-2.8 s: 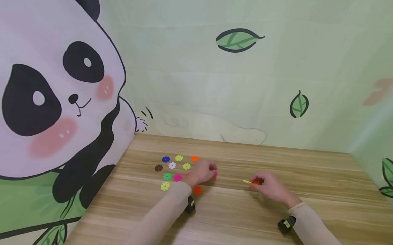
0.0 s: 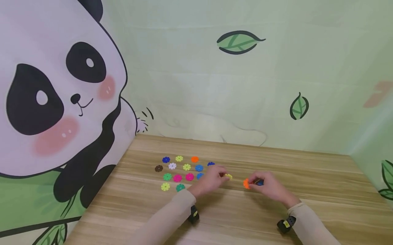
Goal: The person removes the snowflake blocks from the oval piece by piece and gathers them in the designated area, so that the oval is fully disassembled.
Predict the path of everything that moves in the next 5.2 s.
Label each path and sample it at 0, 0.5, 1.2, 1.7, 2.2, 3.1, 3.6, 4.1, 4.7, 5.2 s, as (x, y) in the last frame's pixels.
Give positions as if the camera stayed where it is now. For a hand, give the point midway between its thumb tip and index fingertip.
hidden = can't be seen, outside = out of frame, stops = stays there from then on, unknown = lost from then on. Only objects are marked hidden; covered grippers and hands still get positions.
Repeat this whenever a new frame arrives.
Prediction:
yellow snowflake block: (228, 176) (215, 167) (213, 183) (212, 188) stops
orange snowflake block: (247, 184) (248, 184) (250, 185) (250, 185) (249, 185) (248, 183) (245, 184) (242, 184) (240, 183) (237, 183)
brown snowflake block: (254, 182) (255, 182) (257, 183) (258, 183) (256, 183) (256, 182) (252, 182) (248, 182) (247, 182) (244, 183)
left hand: (225, 174) (211, 167) (211, 177) (210, 182) (209, 181) (209, 180) (219, 178) (234, 179) stops

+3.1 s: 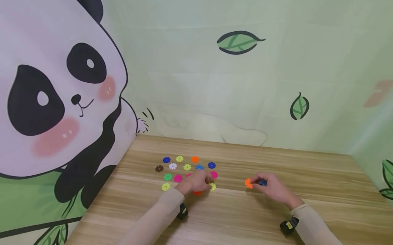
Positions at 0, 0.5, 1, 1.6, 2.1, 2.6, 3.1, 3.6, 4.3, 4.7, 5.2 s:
orange snowflake block: (249, 183) (246, 184) (242, 184) (240, 183) (237, 184) (236, 184) (237, 184) (236, 182) (234, 180) (229, 179) (221, 174)
brown snowflake block: (256, 182) (253, 182) (248, 182) (247, 182) (245, 183) (243, 185) (243, 185) (242, 183) (242, 182) (243, 182) (246, 183)
blue snowflake block: (263, 182) (259, 183) (255, 182) (254, 182) (253, 183) (251, 183) (252, 183) (250, 182) (251, 181) (253, 181) (255, 182)
left hand: (209, 180) (220, 178) (234, 179) (233, 178) (232, 180) (230, 180) (231, 180) (230, 179) (231, 179) (225, 176) (216, 171)

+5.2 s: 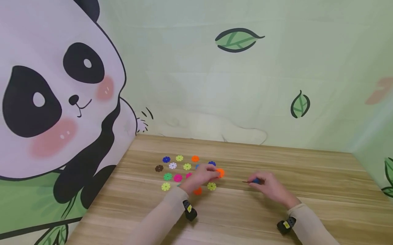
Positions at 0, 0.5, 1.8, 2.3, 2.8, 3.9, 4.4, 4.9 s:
orange snowflake block: (220, 174) (219, 178) (223, 181) stops
brown snowflake block: (246, 182) (247, 183) (247, 182) (245, 183) (242, 182) (238, 181) (238, 181) (223, 176)
blue snowflake block: (255, 181) (257, 182) (256, 182) (254, 183) (252, 182) (245, 184) (244, 185) (251, 183)
left hand: (216, 170) (216, 172) (219, 175) (223, 174) (234, 179) (236, 178) (235, 178) (220, 173)

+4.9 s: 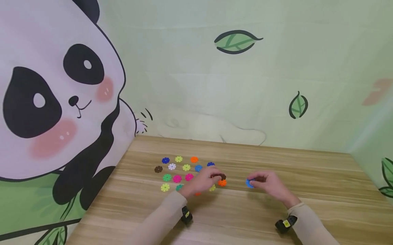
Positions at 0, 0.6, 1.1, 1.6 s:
brown snowflake block: (222, 177) (219, 191) (222, 201) (222, 201)
blue snowflake block: (250, 183) (249, 184) (243, 182) (238, 179)
left hand: (219, 174) (215, 185) (218, 193) (219, 193)
right hand: (242, 177) (241, 177) (236, 176) (232, 172)

